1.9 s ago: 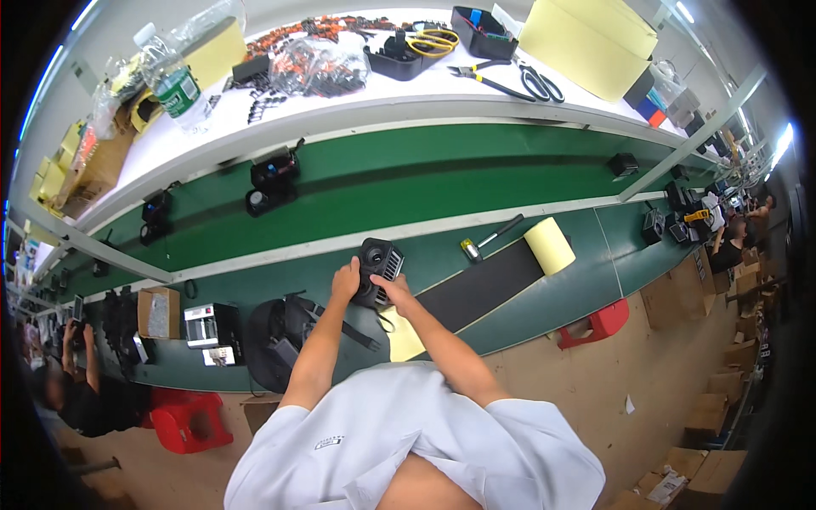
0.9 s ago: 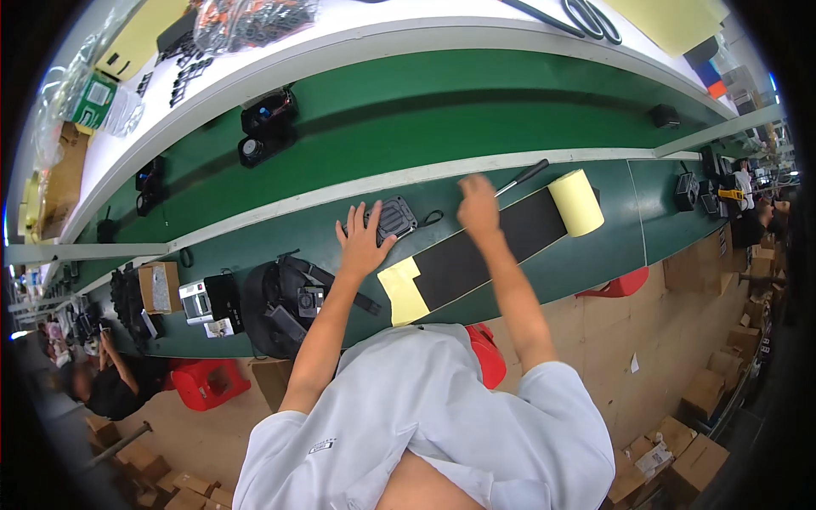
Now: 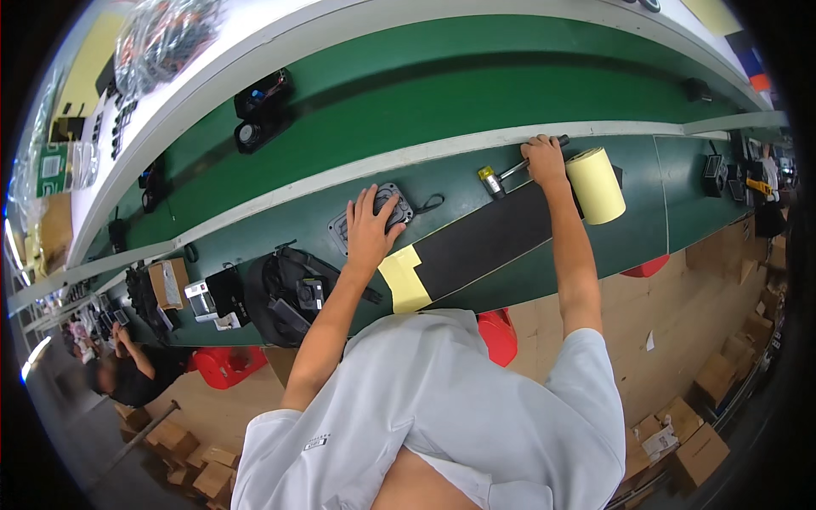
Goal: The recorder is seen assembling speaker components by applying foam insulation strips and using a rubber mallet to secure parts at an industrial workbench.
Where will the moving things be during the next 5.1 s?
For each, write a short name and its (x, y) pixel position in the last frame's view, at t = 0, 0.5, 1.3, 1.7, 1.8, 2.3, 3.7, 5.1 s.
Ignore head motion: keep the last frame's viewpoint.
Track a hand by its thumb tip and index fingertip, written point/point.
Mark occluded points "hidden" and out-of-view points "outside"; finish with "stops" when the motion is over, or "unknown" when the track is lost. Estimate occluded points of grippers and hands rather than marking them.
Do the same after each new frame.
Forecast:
rubber mallet with yellow tip: (516, 168) (464, 196) (410, 222) (417, 217) (420, 221) (431, 227) (466, 206) (482, 209)
left hand: (400, 227)/(393, 193) (398, 228)/(369, 186) (403, 224)/(367, 187) (405, 225)/(369, 187) (405, 225)/(369, 186) (406, 224)/(370, 187) (403, 227)/(369, 188) (384, 222)/(364, 190)
right hand: (529, 161)/(524, 150) (473, 214)/(473, 226) (418, 240)/(428, 241) (423, 235)/(431, 236) (426, 238)/(434, 240) (437, 244)/(445, 246) (468, 221)/(477, 225) (412, 236)/(413, 235)

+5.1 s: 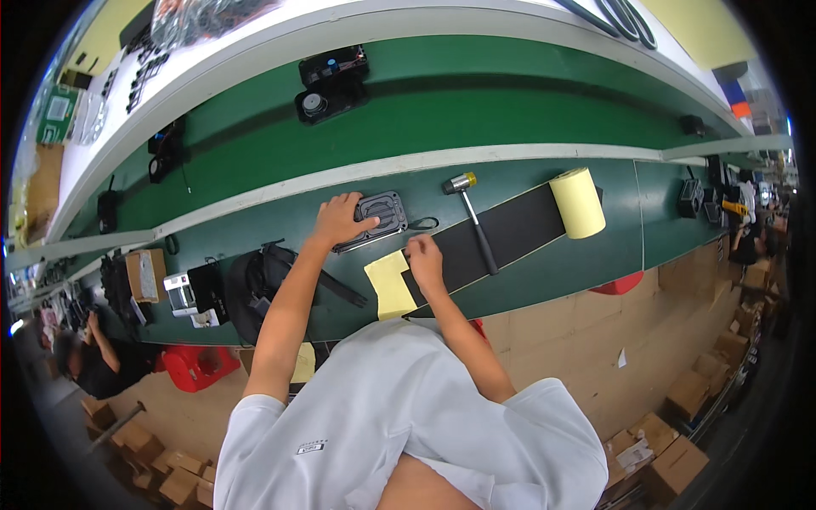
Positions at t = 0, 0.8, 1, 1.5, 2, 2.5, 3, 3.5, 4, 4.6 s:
black portable speaker: (370, 219) (380, 208) (377, 208) (379, 199) (470, 93) (527, 95) stops
black portable speaker: (333, 84) (333, 84) (333, 84) (333, 84) (333, 84) (353, 109) (353, 84) (356, 93) (321, 177) (365, 219)
left hand: (378, 227)/(360, 194) (368, 209)/(350, 195) (366, 208)/(347, 194) (359, 193)/(341, 190) (326, 208)/(334, 211) (337, 87)/(332, 81) (366, 86)/(359, 80) (364, 90)/(359, 82) (328, 178)/(319, 171) (360, 238)/(355, 227)
right hand: (403, 242)/(403, 242) (382, 188)/(386, 179) (384, 181)/(390, 181) (356, 205)/(366, 209) (455, 94)/(445, 102) (464, 135)/(455, 152) (394, 283)/(409, 265) (404, 277)/(408, 266) (412, 266)/(411, 264) (402, 249)/(400, 244)

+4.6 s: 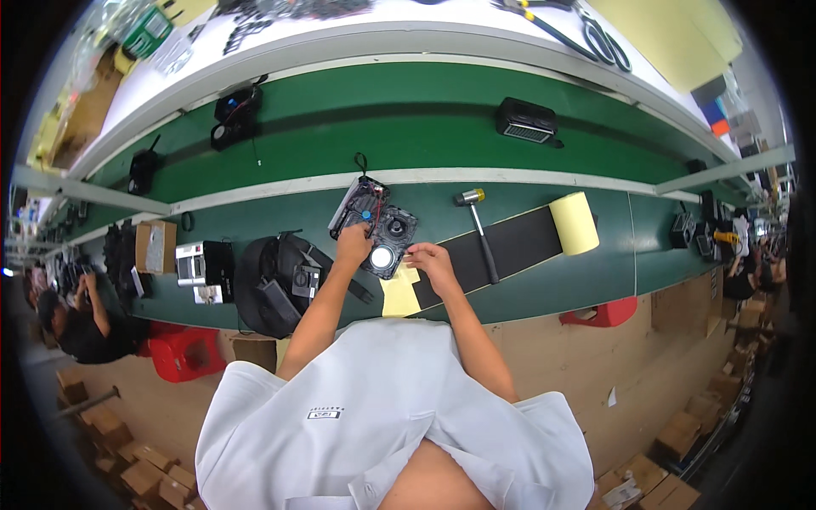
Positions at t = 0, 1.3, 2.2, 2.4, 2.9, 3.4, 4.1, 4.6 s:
black portable speaker: (376, 228) (371, 240) (374, 239) (381, 232) (358, 234) (351, 231) (349, 228) (343, 224)
left hand: (372, 240)/(368, 230) (384, 242)/(378, 240) (379, 226)/(384, 209) (380, 225)/(387, 214) (372, 229)/(357, 207) (376, 229)/(356, 207) (377, 230)/(357, 210) (363, 226)/(348, 207)
right hand: (412, 252)/(410, 248) (422, 226)/(398, 229) (406, 223)/(405, 211) (411, 213)/(421, 202) (385, 227)/(411, 193) (374, 238)/(397, 197) (375, 241)/(395, 198) (376, 244)/(394, 199)

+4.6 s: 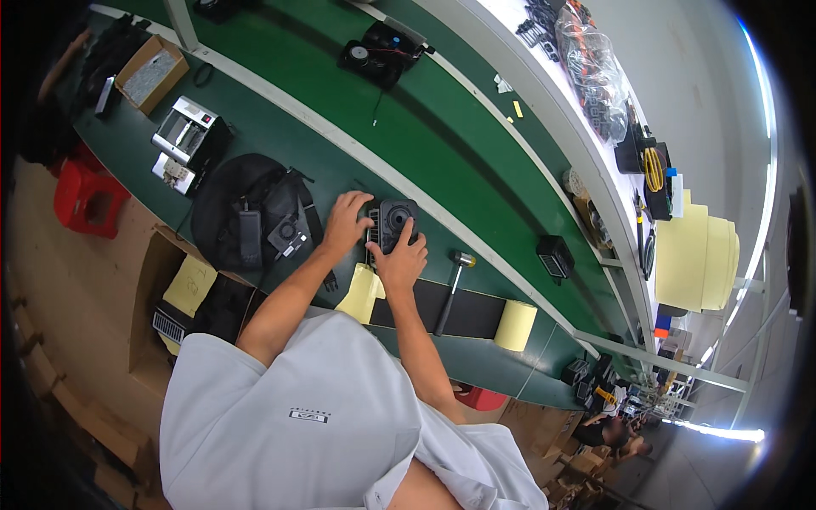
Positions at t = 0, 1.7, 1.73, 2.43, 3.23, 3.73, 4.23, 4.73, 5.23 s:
black portable speaker: (391, 226) (417, 234) (417, 233) (382, 250) (395, 232) (368, 229) (362, 246) (359, 248) (386, 220)
left hand: (369, 221)/(371, 196) (402, 223)/(393, 217) (401, 221)/(392, 216) (375, 208)/(366, 210) (382, 200)/(370, 195) (381, 201)/(378, 195) (380, 218)/(370, 216) (363, 224)/(362, 217) (302, 212)/(306, 206)
right hand: (370, 245)/(414, 220) (439, 219)/(462, 229) (440, 223)/(462, 228) (417, 239)/(417, 244) (435, 245)/(430, 251) (394, 220)/(389, 228) (392, 228)/(389, 235) (356, 244)/(368, 230) (389, 254)/(411, 212)

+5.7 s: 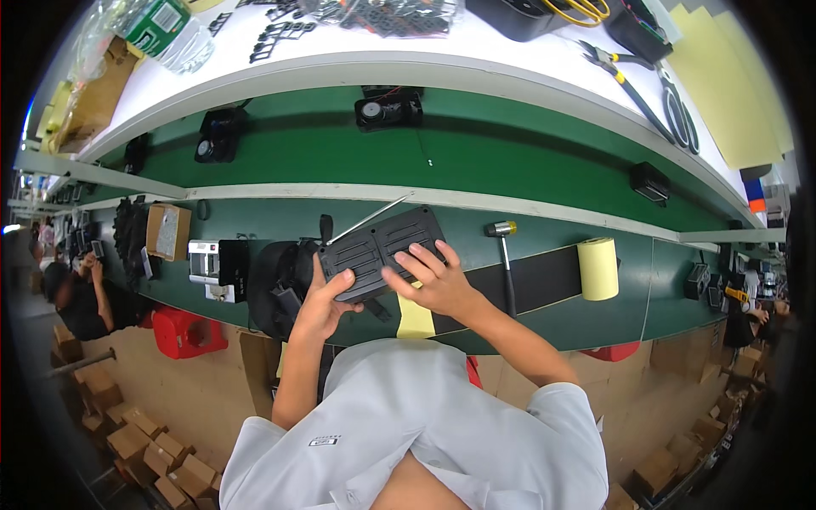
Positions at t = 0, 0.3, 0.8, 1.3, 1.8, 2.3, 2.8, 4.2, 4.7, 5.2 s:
black portable speaker: (383, 255) (373, 285) (366, 327) (373, 341) (421, 326) (465, 268) (567, 150) (576, 144) (583, 148) (604, 157)
left hand: (350, 270)/(339, 249) (359, 289)/(336, 248) (338, 275)/(347, 247) (351, 304)/(350, 257) (366, 300)/(366, 261) (399, 238)/(397, 230) (378, 268)/(378, 264) (378, 280)/(386, 281) (383, 281)/(391, 283) (402, 216)/(400, 216)
right hand: (398, 279)/(385, 274) (429, 277)/(445, 225) (461, 269)/(453, 245) (460, 279)/(455, 253) (456, 311)/(445, 272) (446, 272)/(434, 250) (550, 132)/(551, 153) (548, 154)/(550, 155) (560, 150)/(565, 163) (528, 166)/(533, 170)

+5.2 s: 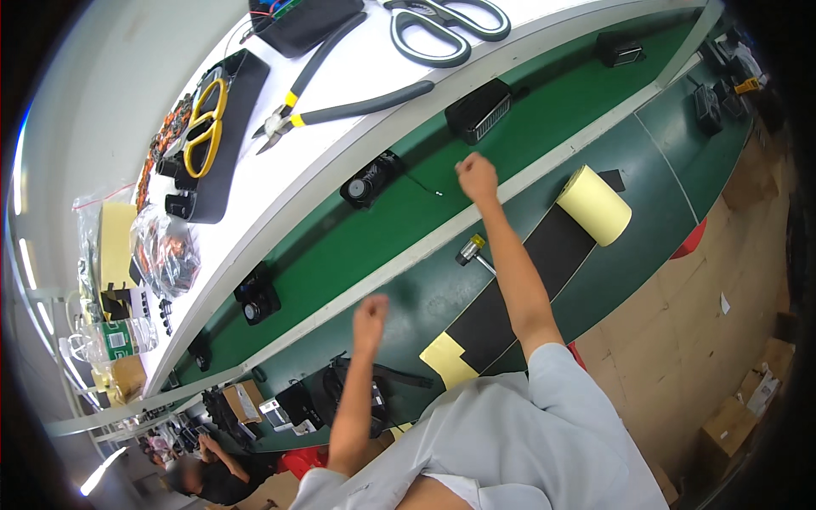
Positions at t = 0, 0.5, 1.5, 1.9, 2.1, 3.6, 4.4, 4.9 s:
black portable speaker: (371, 180) (367, 194) (354, 295) (365, 326) (376, 325) (419, 299) (407, 310) (408, 309)
thin black wire with white plug: (422, 184) (412, 192) (443, 241) (538, 234) (550, 232) hidden hidden hidden
left hand: (384, 299)/(386, 299) (353, 173)/(349, 165) (351, 309)/(351, 300) (368, 333)/(361, 337) (382, 331)/(375, 334) (417, 321)/(404, 300) (401, 329)/(393, 317) (409, 330)/(375, 316)
right hand: (460, 165)/(469, 164) (441, 197)/(446, 192) (462, 258)/(463, 262) (543, 256)/(544, 258) (555, 269)/(564, 264) (438, 293)/(423, 295) (410, 308)/(422, 284) (413, 317)/(426, 284)

